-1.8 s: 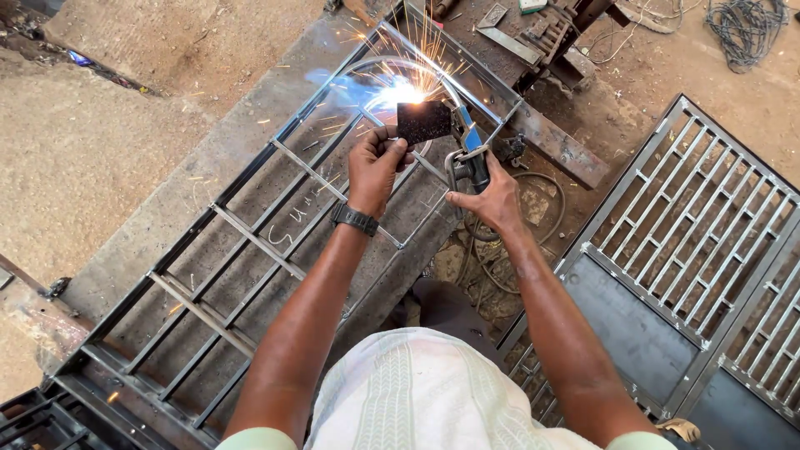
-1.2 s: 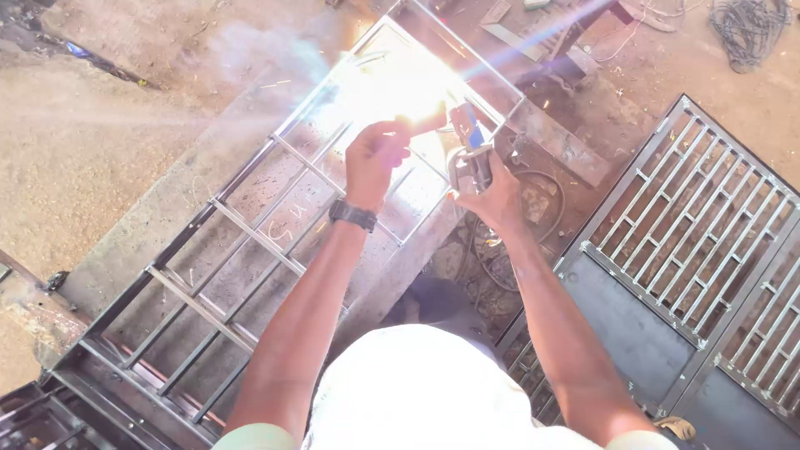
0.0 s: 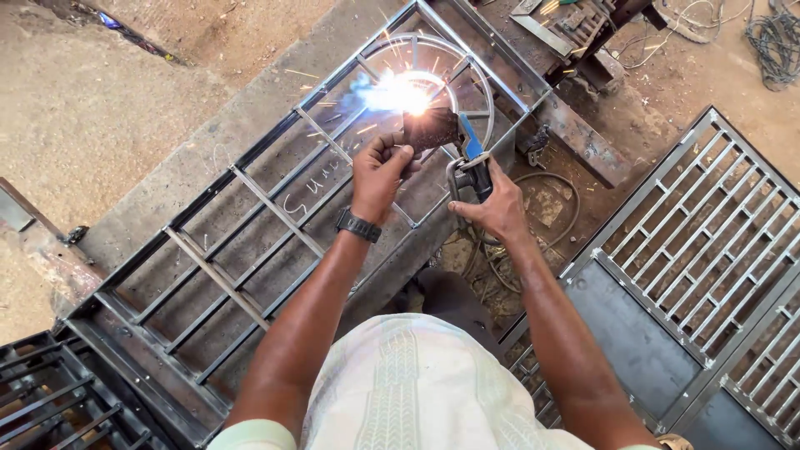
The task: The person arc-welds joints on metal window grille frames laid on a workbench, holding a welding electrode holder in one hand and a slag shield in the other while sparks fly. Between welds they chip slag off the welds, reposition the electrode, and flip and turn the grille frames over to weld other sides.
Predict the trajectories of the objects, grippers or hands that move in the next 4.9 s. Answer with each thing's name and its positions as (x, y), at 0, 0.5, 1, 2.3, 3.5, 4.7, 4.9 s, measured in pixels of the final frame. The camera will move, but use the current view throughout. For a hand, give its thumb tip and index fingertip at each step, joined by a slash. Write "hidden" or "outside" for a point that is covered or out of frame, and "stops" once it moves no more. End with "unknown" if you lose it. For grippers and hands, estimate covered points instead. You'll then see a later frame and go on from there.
black welding glass shield: (430, 129) (430, 129) (429, 130) (383, 114) (423, 127) stops
left hand: (407, 149)/(406, 139) (406, 149)/(405, 139) (405, 149)/(406, 140) (376, 140)/(373, 135) (398, 147)/(398, 137) stops
right hand: (451, 209)/(484, 152) (449, 210)/(485, 155) (449, 209)/(485, 157) (450, 207)/(484, 155) (444, 207)/(477, 156) stops

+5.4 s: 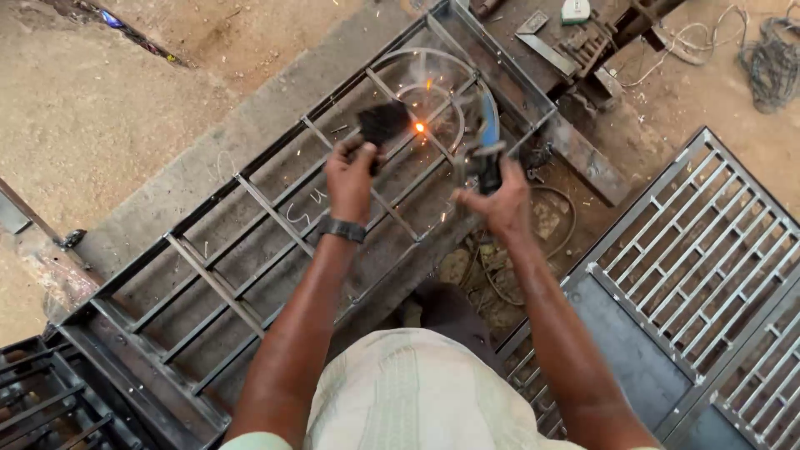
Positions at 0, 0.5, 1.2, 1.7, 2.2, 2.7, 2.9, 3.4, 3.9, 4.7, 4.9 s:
black welding glass shield: (384, 121) (321, 79) (440, 77) (440, 81) (440, 83) (440, 85) (440, 84) (335, 77) (336, 76) (429, 92) (427, 94)
blue and black electrode holder: (488, 144) (478, 76) (472, 86) (473, 83) (474, 81) (474, 82) (472, 83) (474, 98) (466, 106) stops
left hand: (371, 145)/(368, 137) (321, 107)/(316, 106) (410, 101)/(411, 88) (412, 105)/(413, 93) (413, 106)/(415, 95) (412, 106)/(413, 95) (413, 106)/(414, 95) (334, 104)/(328, 101) (338, 104)/(331, 101) (403, 115)/(404, 102) (403, 116)/(404, 105)
right hand: (456, 188)/(487, 151) (458, 113)/(496, 80) (446, 125)/(481, 87) (446, 126)/(485, 85) (447, 125)/(482, 87) (447, 125)/(484, 88) (448, 128)/(485, 88) (450, 137)/(488, 101) (446, 148)/(483, 108) (443, 156)/(481, 113) (443, 156)/(481, 113)

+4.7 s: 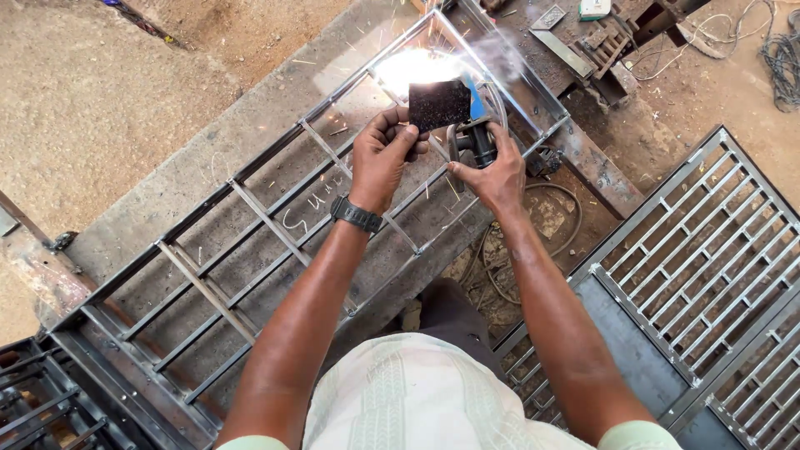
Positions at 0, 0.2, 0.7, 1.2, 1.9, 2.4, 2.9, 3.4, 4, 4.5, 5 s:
black welding glass shield: (440, 105) (438, 106) (439, 107) (439, 108) (333, 84) (285, 84) (390, 92) stops
blue and black electrode holder: (479, 121) (478, 121) (478, 122) (476, 123) (479, 87) (428, 93) stops
left hand: (411, 128)/(412, 114) (410, 129)/(412, 116) (411, 129)/(412, 116) (410, 130)/(412, 118) (330, 115)/(324, 109) (293, 117)/(282, 112) (365, 122)/(362, 107) stops
right hand: (449, 168)/(493, 124) (450, 168)/(492, 125) (450, 169)/(489, 126) (451, 170)/(490, 127) (451, 130)/(495, 95) (404, 137)/(443, 95) (407, 137)/(435, 99) stops

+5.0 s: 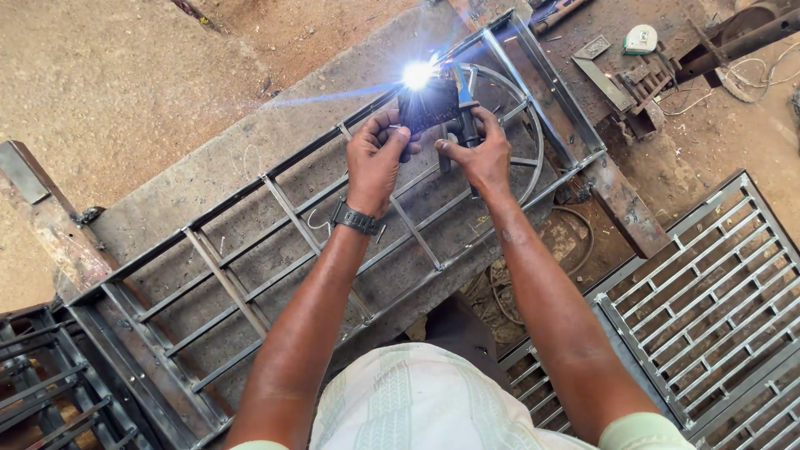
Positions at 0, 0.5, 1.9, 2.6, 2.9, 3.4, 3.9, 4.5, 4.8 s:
black welding glass shield: (429, 104) (427, 105) (422, 109) (377, 106) (448, 131) (450, 135) (450, 134) (449, 135) (389, 111)
blue and black electrode holder: (464, 106) (462, 109) (462, 117) (473, 134) (478, 146) (479, 150) (476, 151) (476, 152) (469, 141)
left hand: (403, 129)/(403, 115) (403, 130)/(403, 117) (396, 132)/(394, 118) (372, 137)/(364, 130) (418, 155)/(418, 141) (423, 158)/(423, 143) (423, 158)/(423, 145) (423, 158)/(422, 146) (381, 142)/(376, 135)
right hand: (438, 146)/(474, 111) (435, 152)/(473, 111) (436, 151)/(480, 112) (446, 181)/(497, 136) (445, 185)/(496, 138) stops

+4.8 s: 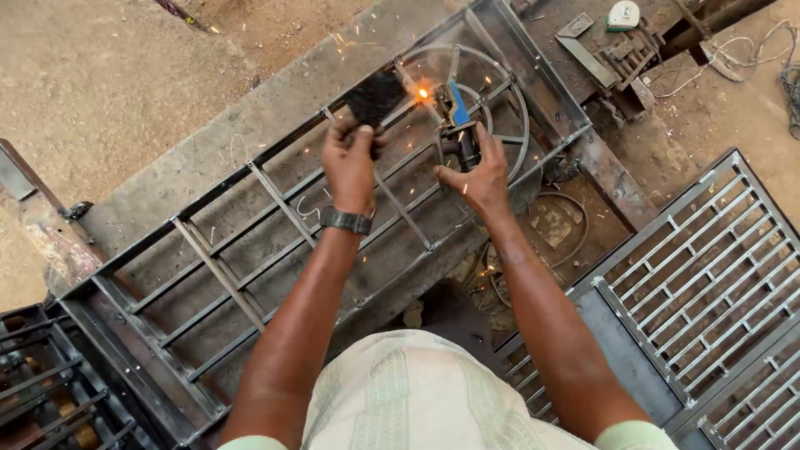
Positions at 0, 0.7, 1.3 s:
black welding glass shield: (376, 96) (438, 116) (434, 115)
left hand: (369, 128)/(365, 121) (411, 140)/(412, 127) (410, 136)/(411, 126)

